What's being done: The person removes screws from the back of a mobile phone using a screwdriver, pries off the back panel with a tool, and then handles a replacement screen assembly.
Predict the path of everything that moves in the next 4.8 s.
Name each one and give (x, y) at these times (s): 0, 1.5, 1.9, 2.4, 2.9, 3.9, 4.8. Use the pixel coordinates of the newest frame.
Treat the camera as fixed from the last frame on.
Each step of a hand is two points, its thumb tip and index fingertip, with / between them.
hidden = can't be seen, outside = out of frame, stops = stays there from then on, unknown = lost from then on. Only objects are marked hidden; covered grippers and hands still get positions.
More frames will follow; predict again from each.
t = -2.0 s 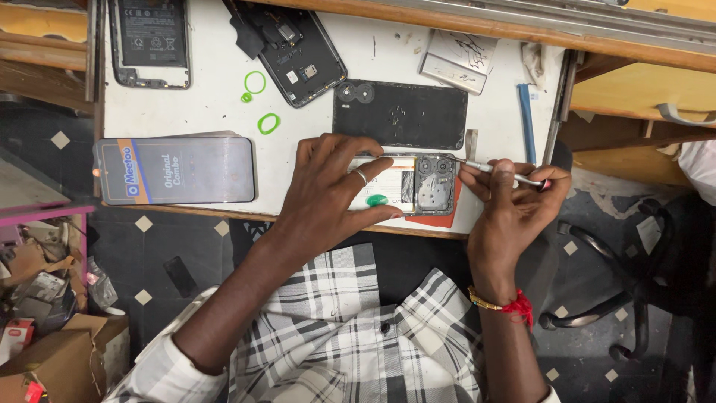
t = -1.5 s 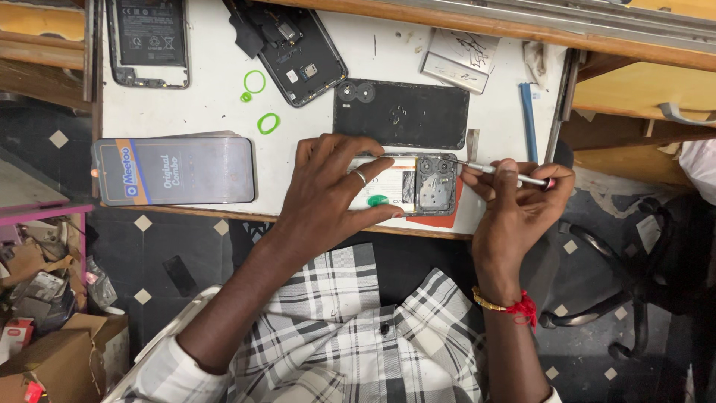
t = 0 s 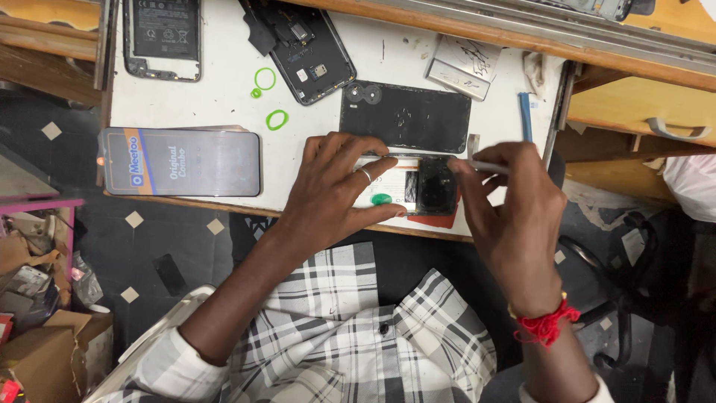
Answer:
silver screwdriver with red cap: (492, 168) (542, 172) (536, 194) (505, 171) (494, 163) (500, 167) (527, 184)
left hand: (398, 218)/(389, 163) (252, 207)/(223, 129) (224, 214)/(213, 139) (371, 233)/(362, 180) (418, 228)/(416, 182) (425, 214)/(418, 170) (396, 124)/(394, 103)
right hand: (459, 168)/(488, 164) (523, 167)/(537, 143) (544, 159)/(566, 148) (520, 155)/(541, 148) (504, 160)/(523, 156) (518, 165)/(538, 158) (548, 178)/(569, 180)

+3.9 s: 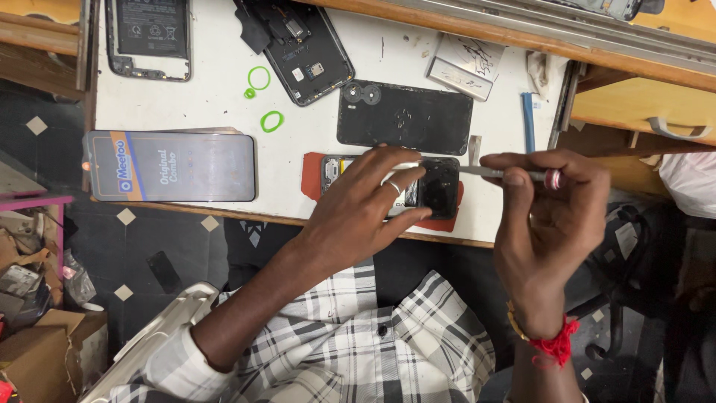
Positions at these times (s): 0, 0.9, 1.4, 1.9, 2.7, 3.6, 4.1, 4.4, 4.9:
smartphone with back cover removed: (389, 187) (389, 187) (389, 187) (389, 187) (389, 187) (389, 187) (415, 191) (427, 210) (394, 227)
silver screwdriver with red cap: (503, 174) (548, 191) (562, 215) (517, 227) (535, 206) (548, 151) (556, 139) stops
left hand: (425, 216)/(418, 172) (395, 125)/(393, 103) (296, 159)/(300, 138) (298, 213)/(314, 159) (397, 238)/(373, 148) (402, 235)/(411, 153) (420, 238)/(415, 145) (381, 174)/(386, 151) (378, 173)/(441, 202)
right hand: (520, 169)/(540, 163) (551, 184)/(572, 185) (579, 177)/(577, 182) (528, 170)/(513, 172) (519, 197)/(527, 184) (506, 162)/(516, 157) (443, 211)/(448, 194) (470, 201)/(473, 187) (492, 164)/(487, 150)

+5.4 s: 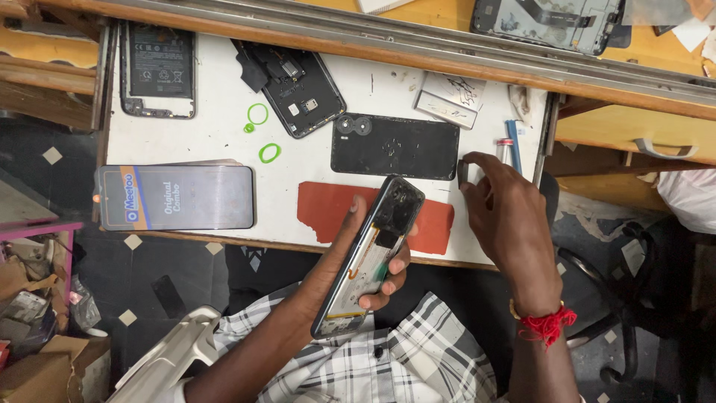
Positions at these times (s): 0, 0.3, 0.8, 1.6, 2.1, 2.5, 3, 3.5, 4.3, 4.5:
smartphone with back cover removed: (369, 257) (377, 269) (400, 268) (395, 275) (382, 263) (367, 259) (366, 274) (359, 267) (370, 285) (361, 274)
small flat metal pry blade: (462, 174) (471, 184) (482, 208) (439, 243) (432, 244) (423, 251) (420, 262) (419, 261) (431, 273) (421, 265)
left hand: (347, 199)/(413, 234) (362, 212)/(414, 236) (405, 250)/(410, 224) (414, 270)/(413, 260) (414, 268)/(418, 245) (412, 273)/(409, 247) (412, 287)/(405, 259) (410, 288)/(409, 260) (406, 309)/(403, 285) (408, 297)/(407, 266)
right hand: (465, 191)/(466, 158) (460, 194)/(475, 171) (481, 218)/(487, 194) (447, 247)/(456, 233) (435, 252)/(450, 246) (420, 268)/(437, 257) (415, 267)/(430, 270) (417, 273)/(435, 267) (438, 270)/(446, 264) (426, 270)/(438, 278)

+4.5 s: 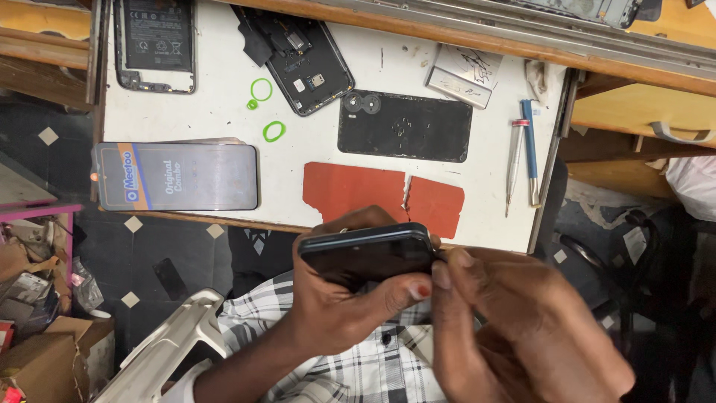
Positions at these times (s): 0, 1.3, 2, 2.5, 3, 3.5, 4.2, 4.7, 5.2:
smartphone with back cover removed: (373, 263) (385, 237) (373, 233) (364, 235) (356, 228) (377, 241) (380, 207) (379, 202) (366, 206)
small flat metal pry blade: (439, 254) (466, 253) (447, 270) (442, 264) (482, 215) (502, 184) (455, 230) (446, 242) (440, 244)
left hand: (423, 287)/(421, 254) (405, 221)/(403, 195) (405, 222)/(401, 188) (407, 236)/(397, 226) (373, 199)/(370, 195) (387, 217)/(372, 185) (388, 181)/(392, 187) (392, 183)/(398, 176) (401, 210)/(397, 212)
right hand: (443, 259)/(457, 269) (471, 262)/(477, 245) (455, 275)/(469, 262) (451, 269)/(463, 265) (487, 217)/(486, 204) (511, 180)/(516, 170) (463, 243)/(470, 229) (454, 251)/(462, 237) (442, 257)/(450, 244)

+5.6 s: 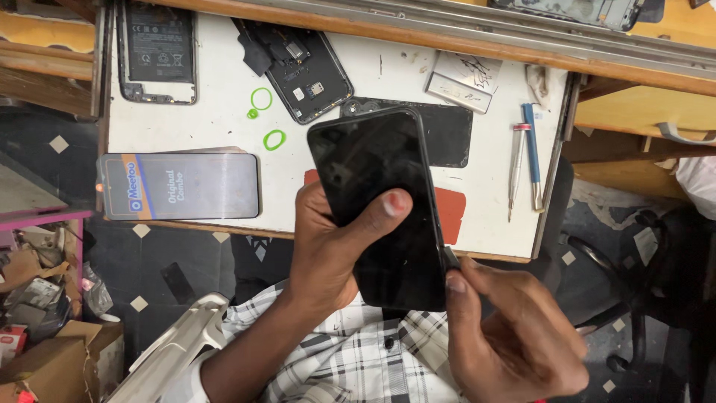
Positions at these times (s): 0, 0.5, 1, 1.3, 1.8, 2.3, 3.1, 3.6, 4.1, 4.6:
smartphone with back cover removed: (380, 209) (374, 202) (372, 197) (371, 197) (373, 199) (378, 200) (390, 188) (462, 281) (444, 274) (449, 282)
small flat metal pry blade: (452, 259) (471, 254) (452, 267) (450, 266) (448, 262) (447, 264) hidden hidden (546, 231) (513, 280)
left hand: (399, 202)/(402, 191) (390, 192)/(389, 180) (380, 187)/(383, 180) (381, 186)/(384, 178) (390, 188)/(389, 185) (404, 193)/(405, 189) (368, 152)/(385, 157) (427, 308)/(435, 280) (455, 299)/(453, 273) (460, 310)/(459, 280)
right hand: (457, 274)/(471, 264) (477, 269)/(486, 253) (463, 277)/(474, 264) (455, 278)/(464, 267) (449, 277)/(462, 267) (446, 280)/(454, 273) (429, 278)/(440, 267) (499, 273)/(507, 270) (551, 247)/(538, 207) (531, 295)/(537, 276)

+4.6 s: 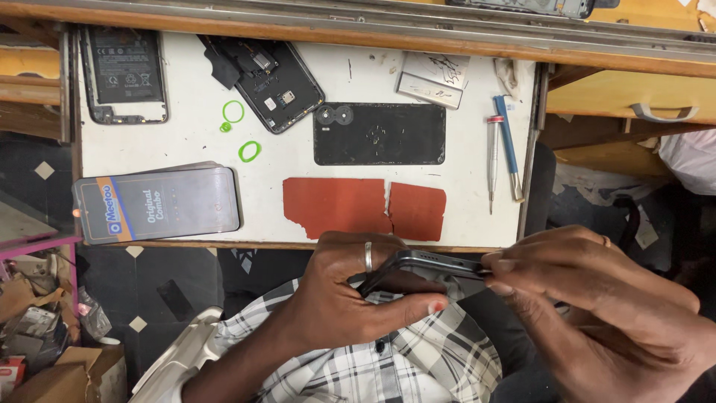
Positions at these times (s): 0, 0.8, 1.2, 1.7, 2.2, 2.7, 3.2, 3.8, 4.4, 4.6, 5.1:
smartphone with back cover removed: (423, 278) (419, 284) (419, 277) (415, 281) (406, 273) (402, 275) (394, 272) (384, 261) (386, 245) (386, 241) (385, 207)
small flat metal pry blade: (483, 271) (494, 268) (498, 267) (480, 267) (461, 262) (458, 264) (448, 258) hidden hidden hidden hidden
left hand: (436, 305)/(434, 275) (434, 311)/(426, 289) (432, 303)/(429, 277) (436, 292)/(431, 267) (432, 280)/(433, 261) (432, 283)/(427, 260) (424, 283)/(415, 265) (359, 191)/(380, 207) (354, 172)/(361, 209) (343, 163)/(365, 191) (323, 200)/(323, 223)
right hand: (502, 285)/(505, 265) (496, 276)/(491, 272) (513, 269)/(513, 251) (492, 275)/(500, 257) (461, 271)/(475, 263) (462, 275)/(477, 265) (462, 260)/(471, 261) (424, 237)/(412, 232) (492, 246)/(389, 232) (471, 203)/(431, 198) (445, 208)/(458, 233)

